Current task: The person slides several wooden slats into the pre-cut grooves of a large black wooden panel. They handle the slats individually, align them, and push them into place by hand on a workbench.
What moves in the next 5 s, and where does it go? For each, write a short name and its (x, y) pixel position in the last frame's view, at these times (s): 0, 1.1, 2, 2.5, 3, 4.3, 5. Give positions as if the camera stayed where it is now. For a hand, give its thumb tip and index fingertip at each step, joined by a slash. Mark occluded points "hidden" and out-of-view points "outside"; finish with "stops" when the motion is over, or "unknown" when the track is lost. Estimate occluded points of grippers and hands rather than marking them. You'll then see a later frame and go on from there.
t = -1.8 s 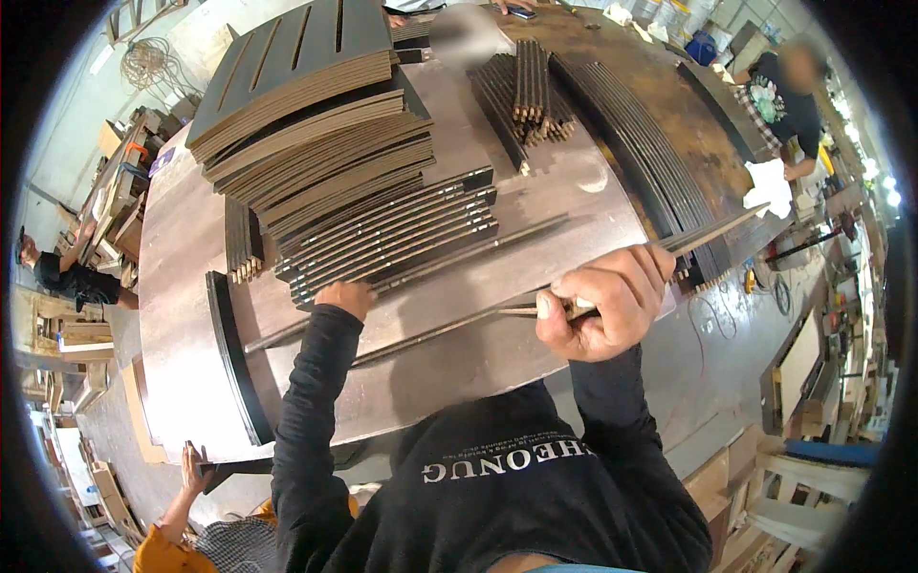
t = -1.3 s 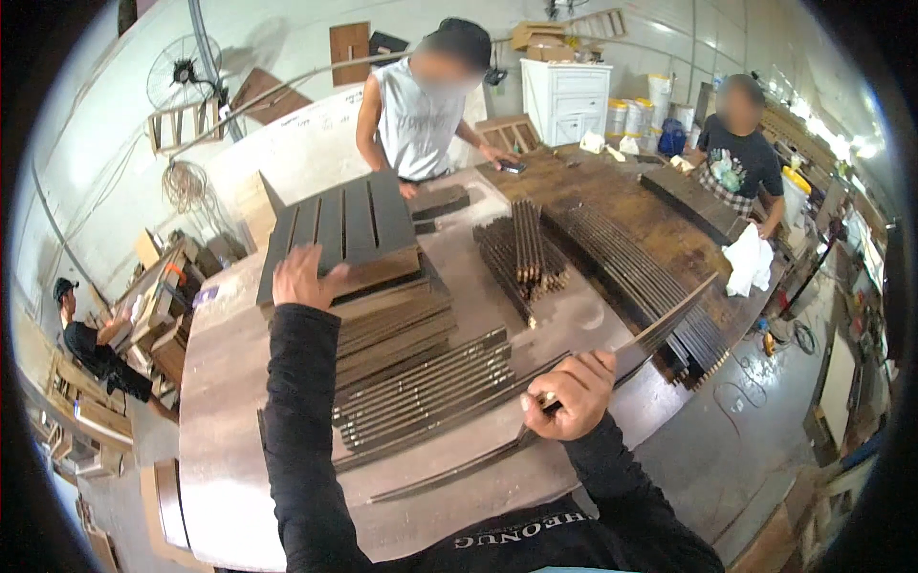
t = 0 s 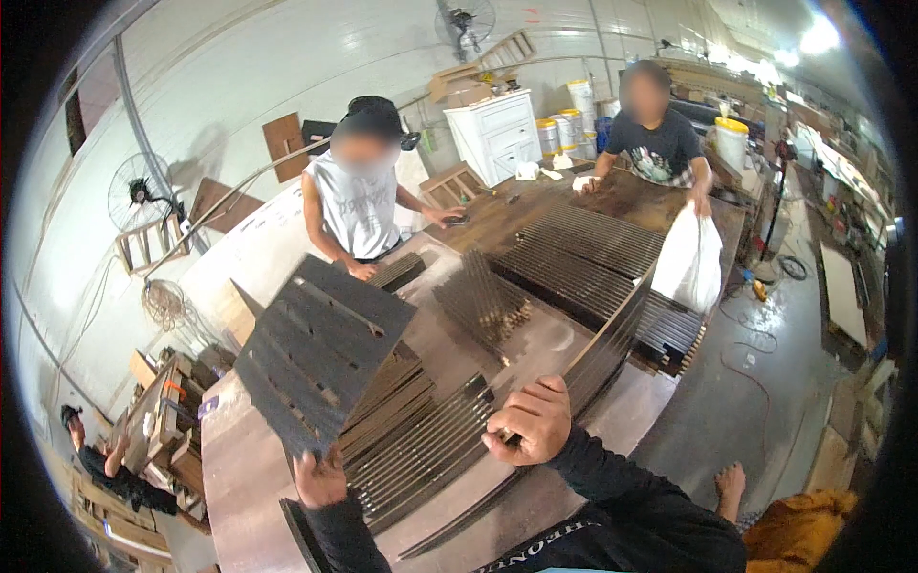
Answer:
black slotted panel: (610, 344) (578, 354) (581, 347) (585, 347) (587, 347) (561, 335) (559, 333)
black slotted panel: (323, 355) (406, 491) (421, 488) (427, 495) (417, 490) (391, 504) (391, 505)
short black slat with dowels: (514, 437) (505, 446) (509, 450) (505, 449) (502, 451) hidden hidden
left hand: (306, 455)/(299, 432) (329, 525)/(321, 508) (349, 533)/(342, 515) (353, 532)/(348, 514) (311, 556)/(252, 541) (341, 534)/(366, 509) (339, 539)/(374, 515)
right hand: (487, 430)/(499, 428) (489, 429)/(471, 396) (488, 424)/(473, 396) (481, 423)/(475, 404) (482, 427)/(482, 414) (495, 389)/(507, 390) (499, 388)/(505, 388)

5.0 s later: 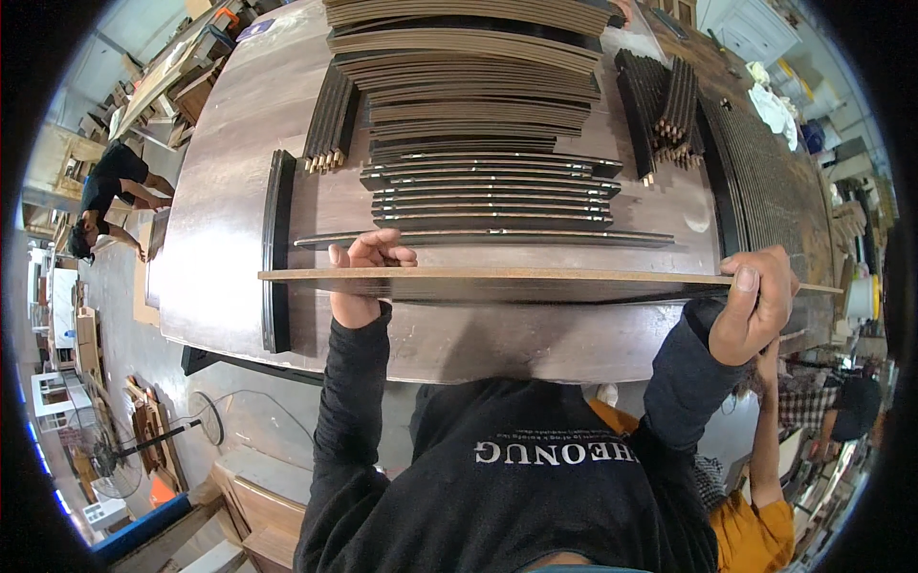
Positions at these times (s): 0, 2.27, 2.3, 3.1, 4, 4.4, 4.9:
black slotted panel: (812, 289) (790, 320) (790, 320) (803, 318) (822, 322) (790, 326) (667, 282)
black slotted panel: (480, 284) (431, 279) (429, 280) (596, 264) (600, 274) (522, 278) (322, 268)
short black slat with dowels: hidden (722, 302) (722, 302) (724, 277) (742, 298) (613, 295) (593, 294)
left hand: (322, 249)/(392, 236) (315, 245)/(318, 235) (317, 243)/(319, 232) (539, 256)/(543, 202) (574, 277)/(537, 252) (497, 259)/(499, 178) (540, 282)/(517, 223)
right hand: (745, 263)/(735, 262) (499, 295)/(530, 186) (503, 305)/(536, 185) (692, 266)/(725, 247) (705, 294)/(764, 242) (620, 283)/(684, 234) (771, 302)/(775, 282)

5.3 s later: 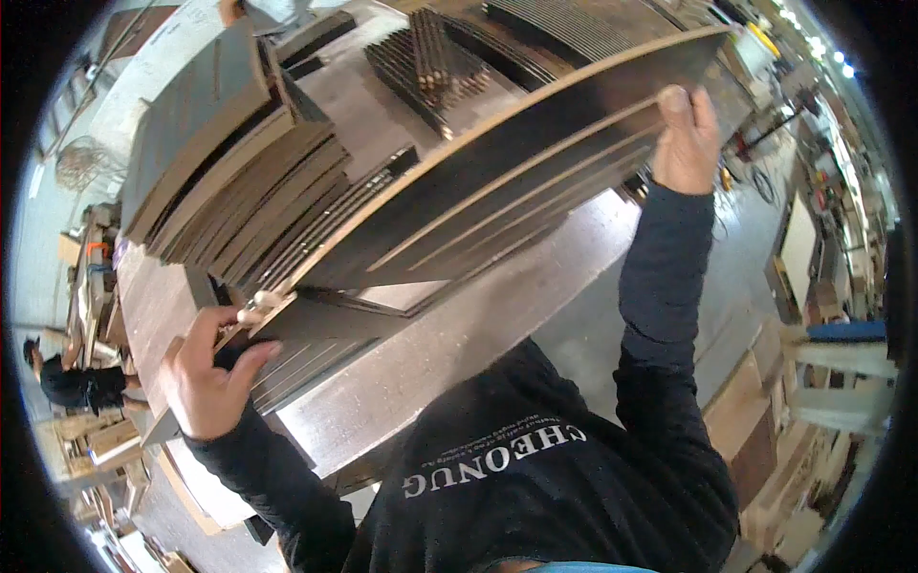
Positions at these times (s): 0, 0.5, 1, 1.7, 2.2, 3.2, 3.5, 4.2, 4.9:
black slotted panel: (516, 179) (518, 230) (504, 213) (483, 219) (509, 204) (614, 163) (502, 205) (497, 220) (584, 173)
black slotted panel: (294, 365) (288, 359) (285, 365) (304, 364) (288, 377) (299, 358) (303, 368) (190, 408) (206, 427)
short black slat with dowels: (327, 318) (315, 319) (329, 332) (331, 334) (337, 325) (341, 317) (343, 327) (366, 323) (330, 316)
left hand: (267, 349)/(233, 322) (265, 348)/(235, 319) (274, 361)/(240, 335) (269, 354)/(235, 334) (292, 338)/(242, 325) (292, 333)/(252, 309) (298, 359)/(246, 317) (351, 323)/(300, 297) (354, 325)/(283, 222)
right hand: (663, 91)/(658, 77) (639, 158)/(631, 130) (631, 136)/(625, 126) (613, 159)/(607, 143) (675, 139)/(668, 108) (415, 249)/(457, 196) (658, 141)/(704, 112) (632, 150)/(624, 135) (348, 311)/(299, 199)

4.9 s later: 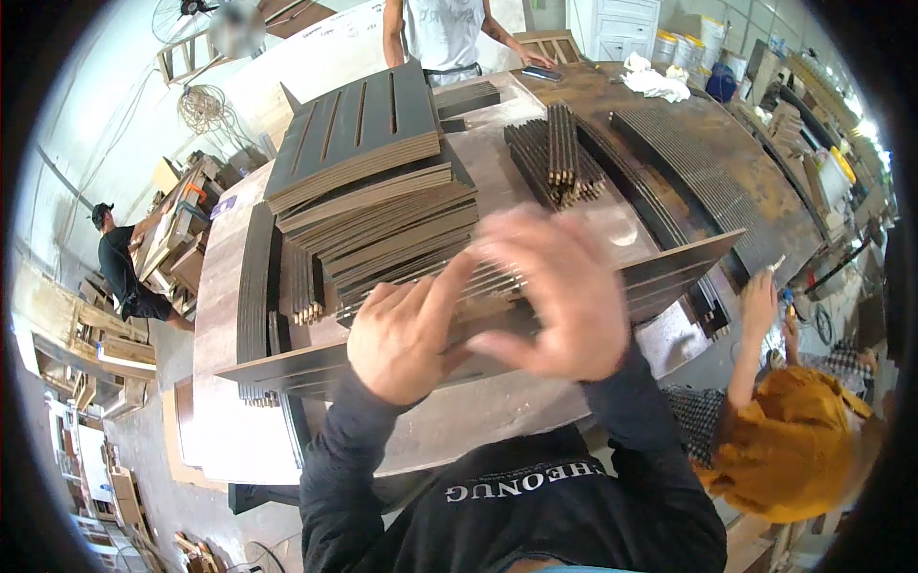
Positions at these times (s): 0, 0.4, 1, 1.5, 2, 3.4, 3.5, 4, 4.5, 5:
black slotted panel: (663, 279) (634, 283) (629, 252) (623, 244) (637, 254) (688, 240) (691, 236) (693, 243) (710, 273) (734, 278)
black slotted panel: (318, 372) (363, 355) (340, 373) (337, 375) (385, 347) (434, 359) (434, 358) (424, 352) (450, 328) (466, 351)
short black slat with dowels: (480, 327) (485, 327) (514, 310) (513, 306) (520, 305) (545, 309) (552, 300) (550, 318) (569, 343) (572, 351)
left hand: (475, 347)/(464, 253) (321, 368)/(272, 365) (291, 384)/(249, 377) (279, 383)/(244, 368) (344, 358)/(293, 341) (315, 369)/(287, 355) (325, 373)/(289, 359) (324, 363)/(290, 351) (255, 389)/(245, 363) (268, 384)/(300, 347)
right hand: (489, 330)/(496, 244) (461, 338)/(484, 301) (516, 312)/(531, 277) (513, 311)/(533, 273) (509, 323)/(527, 276) (552, 316)/(549, 258) (555, 311)/(555, 255) (544, 312)/(552, 264) (537, 273)/(542, 276) (574, 311)/(581, 306)

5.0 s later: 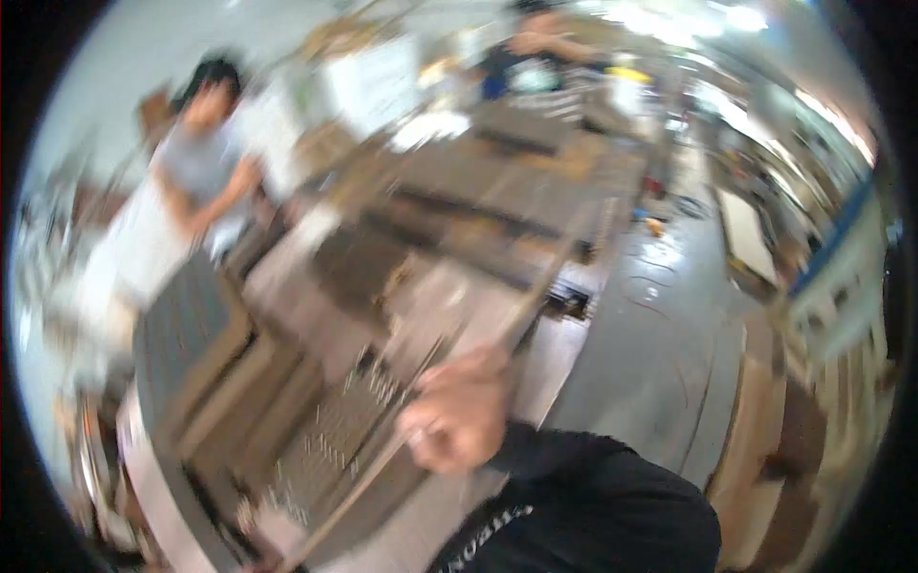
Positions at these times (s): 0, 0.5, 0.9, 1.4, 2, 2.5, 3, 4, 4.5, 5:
black slotted panel: (542, 298) (481, 382) (492, 350) (509, 305) (517, 286) (515, 297) (487, 335) (477, 349) (489, 330) (492, 333)
black slotted panel: (351, 509) (382, 539) (373, 510) (345, 499) (341, 491) (341, 493) (322, 500) (322, 507) (323, 494) (330, 504)
short black slat with dowels: (442, 448) (448, 453) (443, 429) (419, 419) (431, 413) (422, 426) (407, 429) (411, 429) (413, 410) (421, 423)
long black grooved rail: hidden (381, 445) (407, 440) hidden hidden hidden hidden hidden hidden hidden
long black grooved rail: hidden (431, 445) (444, 430) hidden hidden hidden (442, 442) (442, 442) (438, 445) (447, 451)
left hand: outside/(254, 552) (331, 516)/(313, 506) (358, 530)/(334, 508) outside/(240, 564) (235, 556)/(238, 555) (228, 560)/(233, 557) (217, 561)/(224, 560) (209, 564)/(209, 552) (294, 544)/(283, 537) (304, 553)/(302, 550)
right hand: (414, 426)/(416, 419) (501, 496)/(500, 459) (448, 469)/(468, 449) (390, 415)/(388, 347) (403, 404)/(423, 355) (393, 423)/(410, 373) (563, 236)/(579, 209) (554, 245)/(565, 227) (532, 292)/(541, 268) (544, 292)/(546, 278)

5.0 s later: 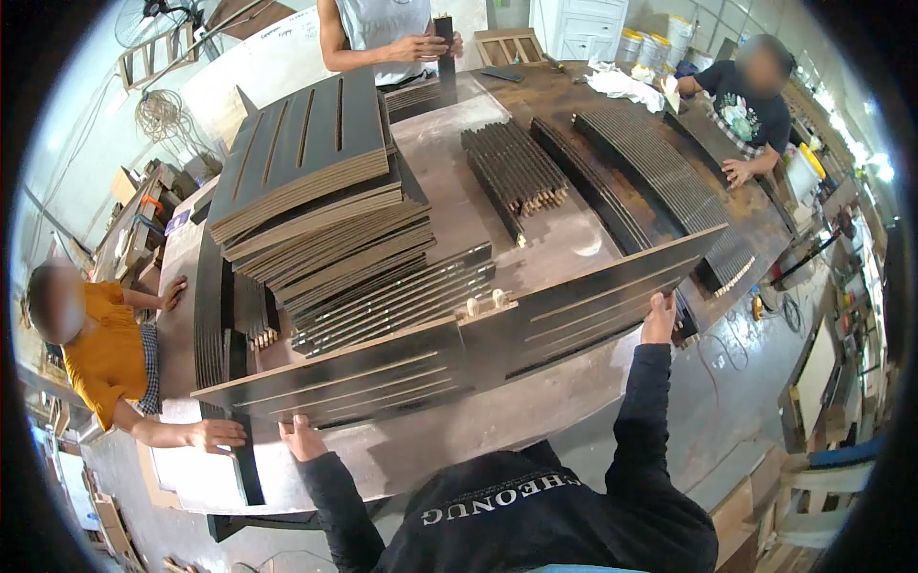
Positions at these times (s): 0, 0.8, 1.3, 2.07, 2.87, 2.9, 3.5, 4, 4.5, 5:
black slotted panel: (602, 304) (598, 314) (621, 302) (671, 289) (623, 315) (621, 313) (604, 299) stops
black slotted panel: (351, 380) (353, 392) (376, 376) (421, 395) (362, 405) (361, 402) (352, 383) (363, 383) stops
short black slat with dowels: (488, 348) (494, 357) (532, 337) (592, 328) (513, 369) (508, 364) (493, 337) stops
long black grooved rail: hidden (533, 305) (496, 327) (440, 357) (385, 314) (374, 305) (425, 242) (454, 217) (478, 223) (481, 228)
long black grooved rail: (491, 387) (506, 373) stops
left hand: (293, 412)/(291, 407) (242, 421)/(231, 408) (259, 410)/(252, 391) (302, 403)/(309, 389) (235, 385)/(215, 357) (218, 379)/(197, 350) (193, 415)/(157, 361) (250, 373)/(217, 313) (270, 363)/(245, 303) (270, 369)/(238, 314)
right hand: (658, 296)/(664, 284) (654, 294)/(652, 284) (683, 285)/(669, 275) (736, 252)/(726, 229) (723, 245)/(742, 219) (719, 241)/(735, 216) (698, 214)/(721, 189) (709, 218)/(744, 206) stops

